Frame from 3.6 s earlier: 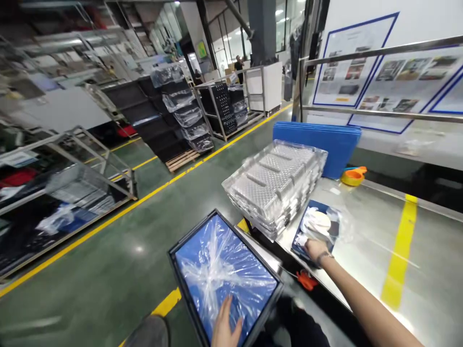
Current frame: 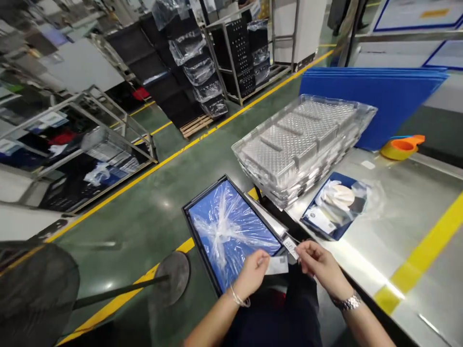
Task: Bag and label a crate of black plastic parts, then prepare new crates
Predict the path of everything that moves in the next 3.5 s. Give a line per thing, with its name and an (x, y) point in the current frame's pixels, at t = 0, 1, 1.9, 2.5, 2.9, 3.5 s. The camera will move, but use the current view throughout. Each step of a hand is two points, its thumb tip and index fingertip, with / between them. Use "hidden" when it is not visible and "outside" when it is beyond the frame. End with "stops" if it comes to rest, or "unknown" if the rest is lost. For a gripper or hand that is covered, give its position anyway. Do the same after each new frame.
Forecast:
small white label: (291, 247) outside (291, 342) (292, 307) (292, 292) hidden
white card with QR code: (276, 265) outside (288, 344) (292, 307) (291, 292) hidden
left hand: (270, 260)/(272, 265) outside (294, 338)/(293, 324) (283, 299)/(280, 280) (277, 284)/(272, 271) (277, 291)/(273, 275)
right hand: (297, 249)/(297, 254) outside (297, 340)/(295, 342) (298, 311)/(297, 315) (298, 296)/(295, 296) (273, 271)/(274, 273)

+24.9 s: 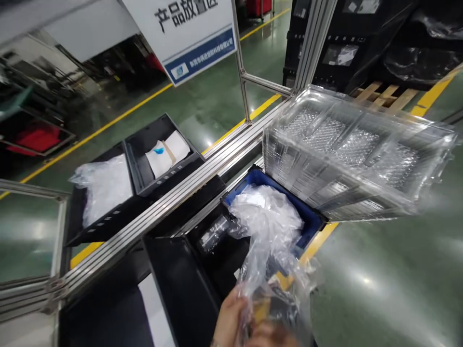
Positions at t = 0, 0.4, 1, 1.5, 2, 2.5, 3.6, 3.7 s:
large clear plastic bag: (273, 280) outside outside hidden hidden hidden hidden hidden

